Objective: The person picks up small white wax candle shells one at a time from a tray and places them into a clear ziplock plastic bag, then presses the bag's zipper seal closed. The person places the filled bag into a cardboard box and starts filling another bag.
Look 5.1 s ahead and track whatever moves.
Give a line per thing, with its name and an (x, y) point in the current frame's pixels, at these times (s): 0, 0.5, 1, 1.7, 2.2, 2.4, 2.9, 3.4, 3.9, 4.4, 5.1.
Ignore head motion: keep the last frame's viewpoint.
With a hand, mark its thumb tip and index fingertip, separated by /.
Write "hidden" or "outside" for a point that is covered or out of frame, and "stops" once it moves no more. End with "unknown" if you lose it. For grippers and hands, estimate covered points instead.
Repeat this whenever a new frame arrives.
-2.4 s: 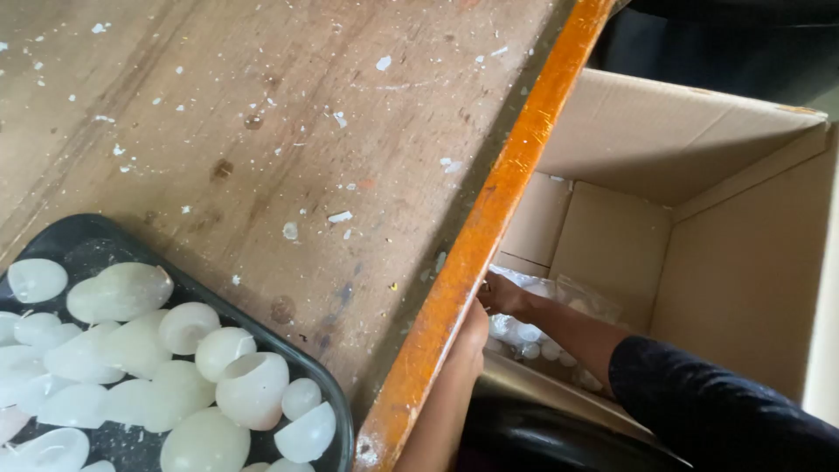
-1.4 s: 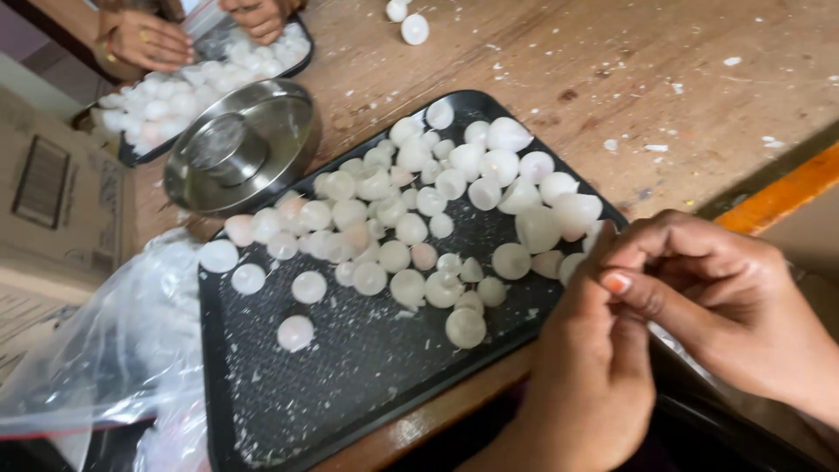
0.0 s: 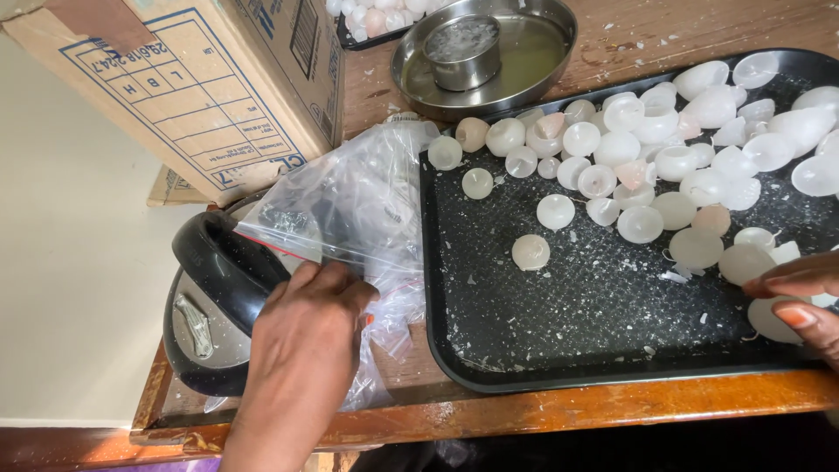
small clear ziplock bag: (367, 354) (394, 315) (388, 278) (581, 246) (560, 276) (561, 290) (510, 288) (471, 244) (519, 259) (548, 264) (555, 238)
pinkish white wax candle shell: (530, 252) (530, 252) (530, 252) (530, 252) (530, 252) (530, 252) (530, 252) (530, 252) (589, 198) (597, 208) (497, 265)
left hand: (349, 327)/(371, 300) (375, 337)/(377, 323) (322, 173)/(317, 185) (571, 236)/(563, 180) (561, 200)/(538, 152) (581, 237)/(623, 201) (499, 255)/(504, 238) (455, 232)/(481, 223) (502, 247)/(508, 235) (540, 239)/(547, 225) (541, 253)/(490, 85)
right hand: (786, 293)/(781, 290) (753, 313)/(740, 296) (709, 321)/(694, 297) (670, 257)/(652, 246) (658, 278)/(649, 238) (639, 297)/(631, 246) (644, 281)/(629, 254) (580, 268)/(546, 231) (593, 254)/(573, 207) (596, 248)/(585, 193) (648, 199)/(628, 188)

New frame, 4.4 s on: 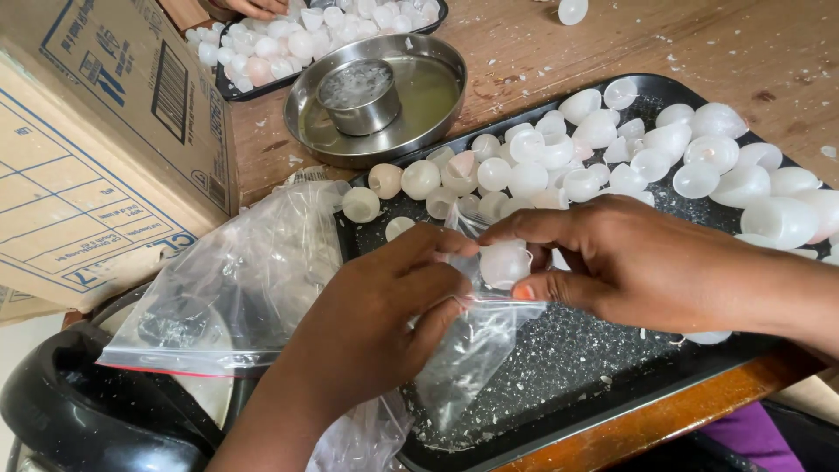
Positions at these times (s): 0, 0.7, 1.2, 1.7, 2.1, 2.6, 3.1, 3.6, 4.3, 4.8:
small clear ziplock bag: (472, 334) (470, 296) (471, 335) (471, 321) (470, 321) (463, 341) (462, 324) (482, 314) (487, 309) (483, 303)
pinkish white wax candle shell: (505, 264) (420, 349) (446, 396) (422, 365) (420, 363) (410, 358) (416, 357) (428, 350) (437, 339) (426, 331)
white wax candle shell: (482, 256) (482, 256) (482, 256) (482, 256) (476, 248) (469, 237) (466, 383) (480, 378) (486, 371) (473, 363)
white wax candle shell: (707, 333) (707, 333) (707, 333) (707, 333) (707, 333) (707, 333) (707, 333) (707, 333) (701, 326) (609, 156)
left hand: (458, 307)/(462, 293) (462, 325)/(373, 152) (404, 248)/(405, 245) (413, 260)/(421, 241) (424, 261)/(423, 241) (424, 263)/(437, 261) (426, 254)/(433, 222) (433, 259)/(430, 231) (442, 262)/(453, 251) (431, 256)/(461, 240)
right hand: (511, 299)/(487, 240) (547, 245)/(526, 235) (538, 260)/(506, 275) (526, 202)/(503, 183) (532, 248)/(503, 250) (508, 244)/(462, 222) (513, 284)/(501, 278) (659, 240)/(629, 221) (680, 342)/(681, 294) (638, 167)/(612, 140)

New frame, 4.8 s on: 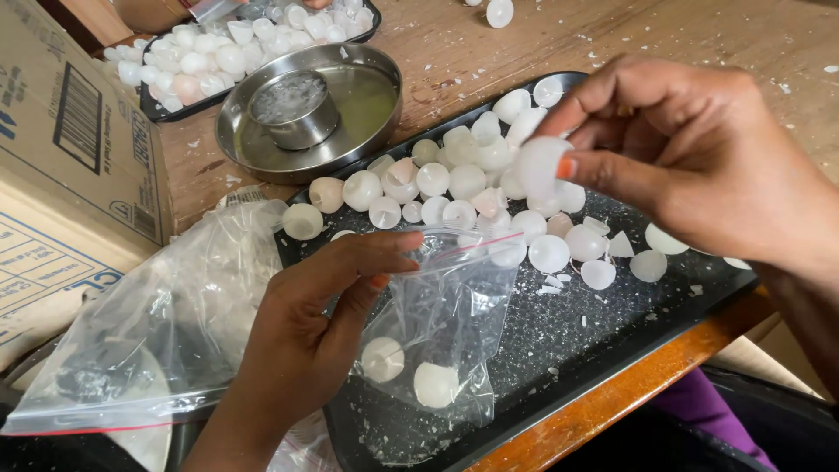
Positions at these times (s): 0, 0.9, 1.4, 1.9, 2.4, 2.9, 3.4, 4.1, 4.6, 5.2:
small clear ziplock bag: (439, 321) (423, 307) (420, 306) (416, 313) (414, 313) (413, 289) (429, 308) (426, 320) stops
pinkish white wax candle shell: (381, 359) (379, 364) (373, 352) (374, 354) (370, 358) (396, 336) (412, 389) (406, 387) (398, 384) (397, 384)
white wax candle shell: (435, 384) (434, 376) (415, 362) (421, 362) (420, 368) (444, 338) (461, 374) (453, 378) (446, 377) (446, 378)
white wax candle shell: (541, 167) (442, 343) (432, 331) (432, 335) (424, 345) (443, 316) (466, 344) (451, 343) (435, 335) (433, 330)
white wax candle shell: (548, 253) (548, 253) (541, 262) (389, 222) (402, 312) (379, 324) (407, 356) (395, 350) (381, 339) (384, 333)
left hand: (382, 279)/(410, 259) (348, 264)/(375, 232) (355, 277)/(384, 263) (355, 271)/(384, 261) (355, 271)/(379, 265) (346, 272)/(335, 208) (348, 251)/(364, 247) (365, 264)/(367, 261) (367, 271)/(370, 270) (372, 283)/(373, 280)
right hand: (573, 172)/(547, 148) (531, 207)/(510, 187) (551, 287)/(525, 238) (426, 232)/(434, 202) (417, 270)/(409, 257) (471, 266)/(447, 243) (488, 214)/(473, 213) (405, 259)/(400, 250) (402, 265)/(391, 255) (406, 272)/(400, 264)

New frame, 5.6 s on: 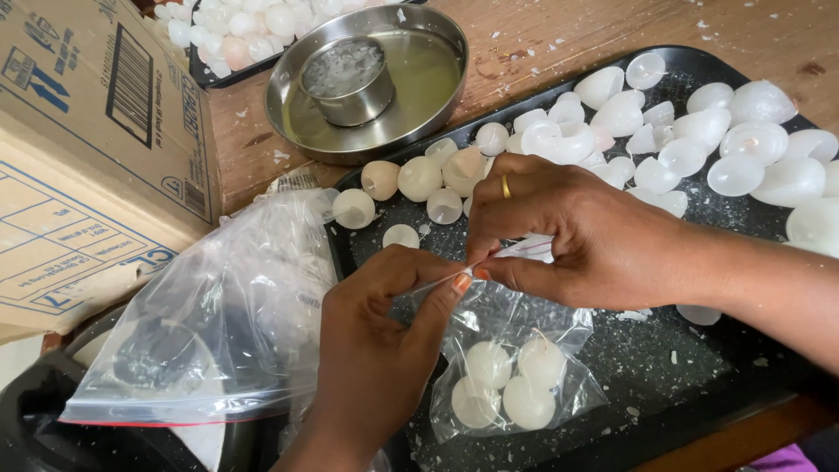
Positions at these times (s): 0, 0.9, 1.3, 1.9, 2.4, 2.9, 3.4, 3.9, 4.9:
small clear ziplock bag: (511, 344) (509, 343) (509, 337) (496, 335) (489, 325) (489, 323) (492, 329) (492, 330) (482, 325)
pinkish white wax candle shell: (476, 403) (475, 406) (475, 402) (471, 402) (470, 399) (469, 399) (470, 401) (471, 399) (462, 391)
white wax candle shell: (528, 403) (529, 405) (528, 399) (524, 396) (523, 392) (522, 390) (522, 392) (524, 390) (513, 384)
white wax candle shell: (541, 363) (543, 365) (543, 364) (535, 359) (533, 355) (531, 351) (531, 353) (532, 352) (521, 345)
white wax candle shell: (488, 364) (486, 368) (486, 363) (481, 362) (480, 360) (477, 359) (480, 361) (481, 359) (471, 354)
left hand: (461, 285)/(462, 281) (452, 286)/(446, 278) (436, 274)/(431, 267) (430, 273)/(421, 277) (419, 266)/(411, 277) (413, 266)/(405, 277) (424, 273)/(416, 276) (419, 269)/(411, 272) (430, 270)/(414, 255)
right hand: (487, 283)/(480, 272) (488, 273)/(481, 265) (504, 258)/(485, 244) (505, 260)/(490, 254) (520, 245)/(514, 232) (538, 231)/(524, 221) (511, 245)/(507, 234) (521, 255)/(523, 232) (514, 252)/(509, 238)

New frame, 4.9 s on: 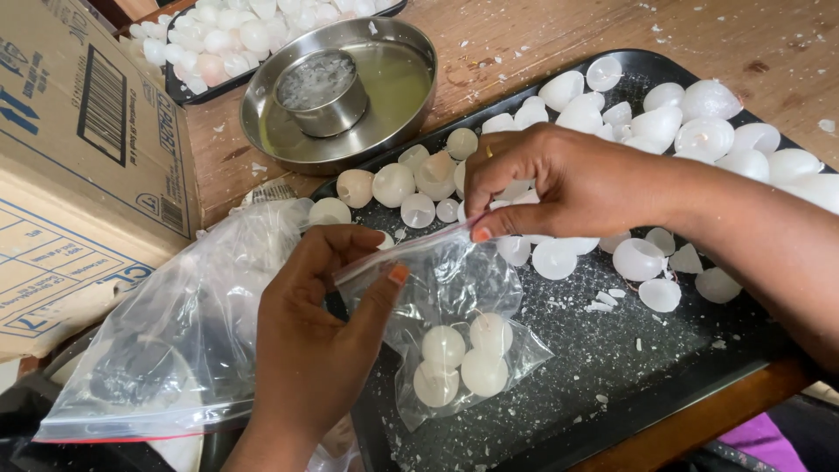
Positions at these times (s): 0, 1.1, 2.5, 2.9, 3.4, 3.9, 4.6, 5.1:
small clear ziplock bag: (452, 317) (431, 284) hidden hidden outside outside outside outside
pinkish white wax candle shell: (435, 383) (429, 358) hidden hidden hidden hidden hidden hidden
white wax candle shell: (484, 372) (477, 340) outside outside outside outside (820, 367) hidden
white wax candle shell: (490, 334) (486, 306) outside outside outside outside outside hidden
white wax candle shell: (443, 346) (434, 322) (733, 286) outside outside hidden hidden hidden
left hand: (398, 268)/(383, 254) (362, 253)/(362, 249) (814, 342)/(713, 254) outside outside outside (792, 330)/(765, 309) (801, 299)/(767, 297)
right hand: (479, 246)/(474, 233) (478, 198)/(492, 191) outside/(823, 152) outside outside outside outside (837, 357)/(835, 365)

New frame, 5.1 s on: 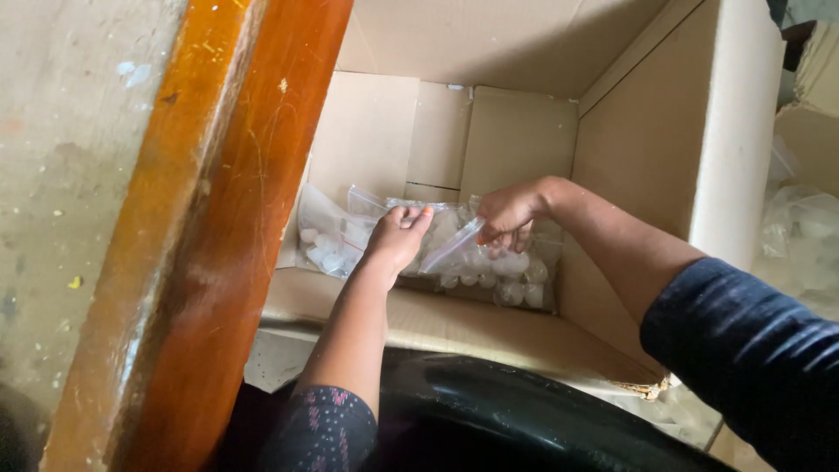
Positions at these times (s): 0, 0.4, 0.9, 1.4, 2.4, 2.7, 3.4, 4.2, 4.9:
small clear ziplock bag: (472, 246) (473, 268) (473, 268) hidden hidden hidden hidden hidden hidden
left hand: (428, 214)/(417, 215) (415, 205)/(411, 213) (444, 255)/(445, 222) unknown
right hand: (489, 242)/(496, 245) (513, 252)/(511, 249) (469, 233)/(468, 218) unknown

